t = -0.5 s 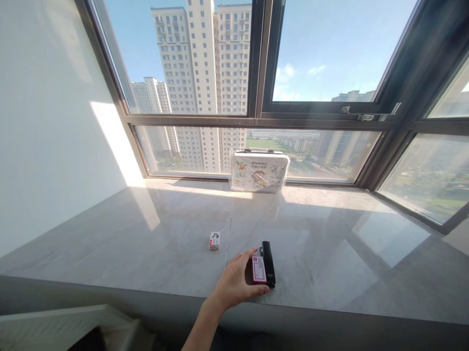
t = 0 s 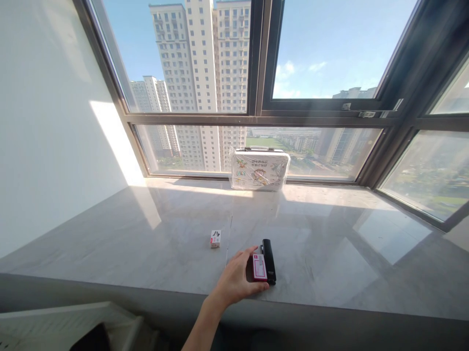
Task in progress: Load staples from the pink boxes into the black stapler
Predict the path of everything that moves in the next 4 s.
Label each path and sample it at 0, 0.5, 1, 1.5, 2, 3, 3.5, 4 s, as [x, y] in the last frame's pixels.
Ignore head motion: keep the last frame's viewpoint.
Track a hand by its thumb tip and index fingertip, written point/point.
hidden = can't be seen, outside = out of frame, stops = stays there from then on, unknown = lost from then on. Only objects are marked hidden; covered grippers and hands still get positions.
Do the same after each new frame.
black stapler: [269, 261] [269, 261] [269, 261] [270, 263] [267, 261] [330, 257] stops
pink staple box with white label: [259, 267] [259, 268] [260, 266] [260, 266] [257, 266] [322, 261] stops
pink staple box with white label: hidden hidden hidden [260, 280] [257, 280] [318, 267] stops
small white box: [215, 238] [215, 238] [215, 238] [216, 237] [254, 247] [309, 243] stops
left hand: [269, 292]/[258, 248] [266, 293]/[259, 250] [268, 294]/[261, 253] [217, 232]/[213, 243] [255, 245]/[248, 263] [267, 228]/[269, 241] [249, 259]/[249, 242] unknown

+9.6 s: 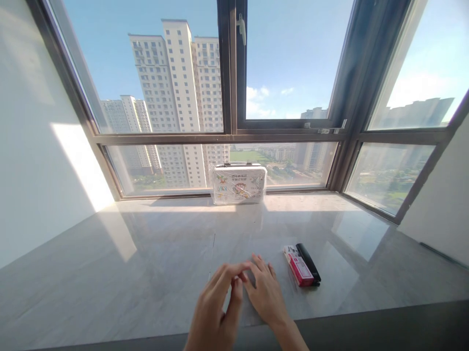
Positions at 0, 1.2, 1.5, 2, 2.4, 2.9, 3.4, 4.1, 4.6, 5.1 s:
black stapler: [309, 264] [253, 263] [258, 266] [258, 268] [260, 275] [263, 282] [252, 270] [250, 271] [249, 272] [252, 268]
pink staple box with white label: [303, 269] [231, 267] [215, 261] [197, 277] [200, 278] [201, 267] stops
pink staple box with white label: [300, 275] [230, 278] [214, 270] [207, 250] stops
reddish-pink staple box: [299, 281] [299, 281] [299, 281] [299, 281] [299, 281] [227, 269] [241, 290] [238, 291] [248, 289] [234, 292]
small white box: [290, 253] [235, 250] stops
right hand: [249, 275]/[247, 261] [252, 258]/[251, 257] [259, 261]/[256, 259] [258, 263]/[256, 261] [260, 271]/[260, 269] [263, 277]/[265, 274] [257, 270]/[250, 260] [285, 262]/[283, 267] [256, 280]/[262, 288] [234, 271]/[235, 272]

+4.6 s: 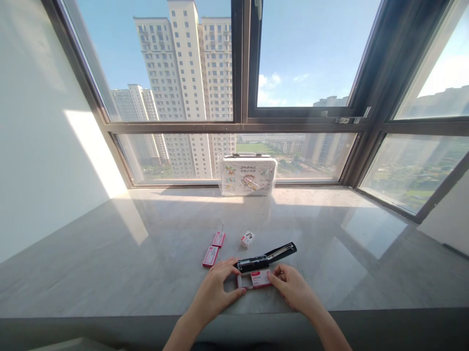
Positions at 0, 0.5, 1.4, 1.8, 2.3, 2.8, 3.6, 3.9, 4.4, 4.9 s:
black stapler: [259, 262] [262, 259] [257, 262] [259, 261] [252, 259] [261, 258] [262, 257] [277, 265] [245, 261] [211, 262]
pink staple box with white label: [218, 239] [218, 239] [218, 239] [218, 239] [218, 239] [218, 239] [221, 239] [230, 236] [228, 244] [196, 246]
reddish-pink staple box: [256, 279] [243, 281] [255, 278] [253, 279] [255, 279] [247, 275] hidden hidden hidden hidden
small white box: [248, 239] [248, 239] [248, 239] [248, 239] [248, 239] [248, 239] [248, 239] [248, 239] [238, 248] [204, 249]
left hand: [243, 292]/[242, 277] [242, 290]/[244, 275] [237, 278]/[235, 290] [242, 277]/[245, 269] [243, 276]/[245, 272] [250, 277]/[245, 279] [229, 253]/[227, 234] [243, 250]/[241, 231] [238, 260]/[241, 248] [204, 260]/[208, 250]
right hand: [266, 271]/[271, 279] [243, 260]/[244, 262] [266, 269]/[275, 290] [290, 262]/[290, 259] [247, 258]/[250, 253] [259, 259]/[260, 255] [264, 259]/[263, 256] [271, 256]/[279, 268] [247, 258]/[243, 261] [212, 259]/[208, 267]

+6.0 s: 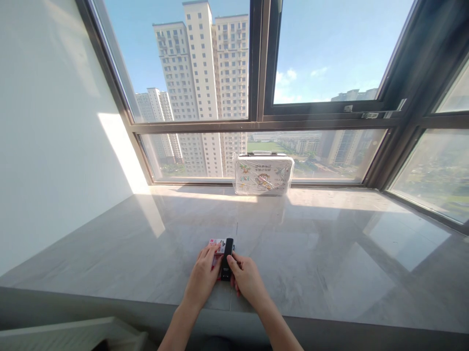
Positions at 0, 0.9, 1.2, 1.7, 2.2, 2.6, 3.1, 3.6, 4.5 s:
left hand: [221, 256]/[223, 246] [217, 256]/[216, 242] [217, 257]/[217, 243] [223, 260]/[219, 243] [232, 274]/[225, 243] [230, 274]/[226, 244] [233, 275]/[226, 243] [277, 269]/[272, 248] [272, 270]/[268, 247]
right hand: [230, 256]/[224, 259] [297, 256]/[293, 250] [310, 257]/[304, 250] [307, 259]/[301, 251] [306, 259]/[301, 251] [306, 259]/[300, 252] [306, 258]/[300, 252] [288, 270]/[285, 251] unknown

